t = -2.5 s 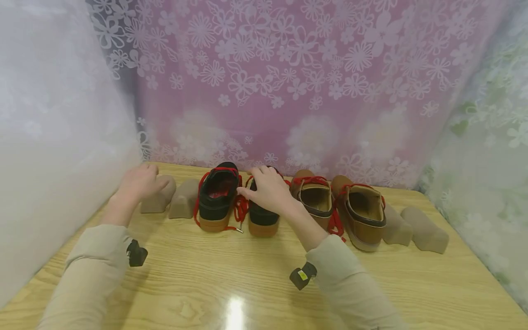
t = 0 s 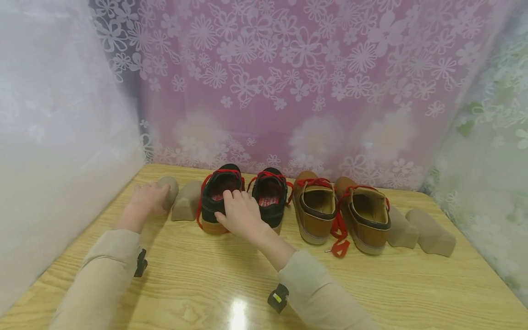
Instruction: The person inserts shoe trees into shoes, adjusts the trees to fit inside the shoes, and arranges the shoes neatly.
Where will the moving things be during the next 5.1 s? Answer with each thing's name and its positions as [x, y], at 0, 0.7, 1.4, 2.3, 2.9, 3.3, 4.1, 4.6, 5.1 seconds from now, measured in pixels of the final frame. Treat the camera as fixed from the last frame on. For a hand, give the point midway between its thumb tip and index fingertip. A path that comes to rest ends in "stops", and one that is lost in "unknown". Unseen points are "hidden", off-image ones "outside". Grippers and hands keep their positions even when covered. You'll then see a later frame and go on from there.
beige shoe tree: [167, 192] [166, 192] [161, 187] [168, 180] [175, 179] [186, 180] [198, 182] [202, 185] [207, 188]
left hand: [173, 203] [172, 200] [163, 194] [168, 185] [174, 183] [184, 185] [193, 187] [197, 189] [202, 190]

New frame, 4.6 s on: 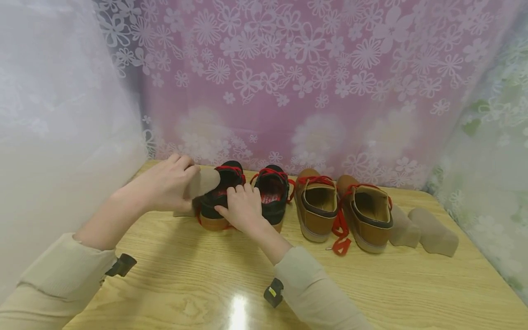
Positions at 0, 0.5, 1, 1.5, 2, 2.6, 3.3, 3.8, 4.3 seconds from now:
beige shoe tree: [204, 182] [208, 184] [209, 187] [213, 188] [216, 188] [217, 187] [221, 184] [224, 182] [226, 181]
left hand: [198, 186] [204, 187] [207, 188] [212, 188] [215, 190] [216, 188] [223, 185] stops

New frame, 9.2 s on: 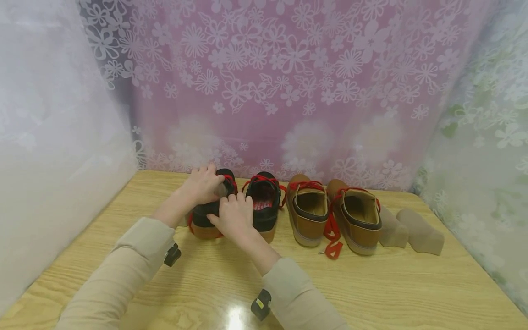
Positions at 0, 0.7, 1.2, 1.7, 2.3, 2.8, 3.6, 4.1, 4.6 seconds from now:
left hand: [228, 190] [229, 189] [226, 188] [226, 187] [228, 187] [227, 187] [226, 186] [221, 185] [216, 187]

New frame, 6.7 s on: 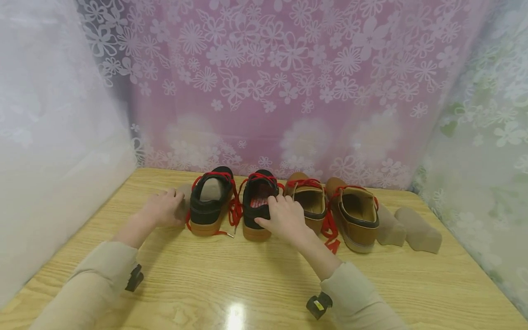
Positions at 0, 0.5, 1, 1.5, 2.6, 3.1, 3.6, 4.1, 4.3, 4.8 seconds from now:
beige shoe tree: [182, 202] [182, 200] [183, 200] [182, 200] [176, 194] [171, 187] [175, 181] [190, 174] [199, 175] [213, 175]
left hand: [189, 212] [191, 212] [191, 212] [189, 213] [177, 202] [170, 195] [175, 185] [189, 179] [197, 178] [211, 180]

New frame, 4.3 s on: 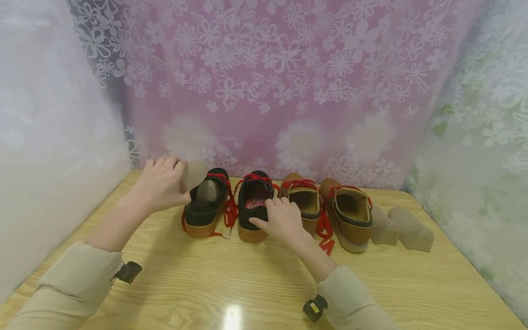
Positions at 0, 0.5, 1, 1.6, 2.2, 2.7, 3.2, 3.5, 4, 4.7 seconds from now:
beige shoe tree: [193, 175] [207, 176] [218, 179] [233, 188] [238, 191] [244, 195] [246, 196] [248, 197] [253, 199] [257, 199]
left hand: [192, 179] [206, 181] [220, 184] [232, 192] [239, 194] [242, 199] [243, 201] [246, 201] [252, 201] [259, 202]

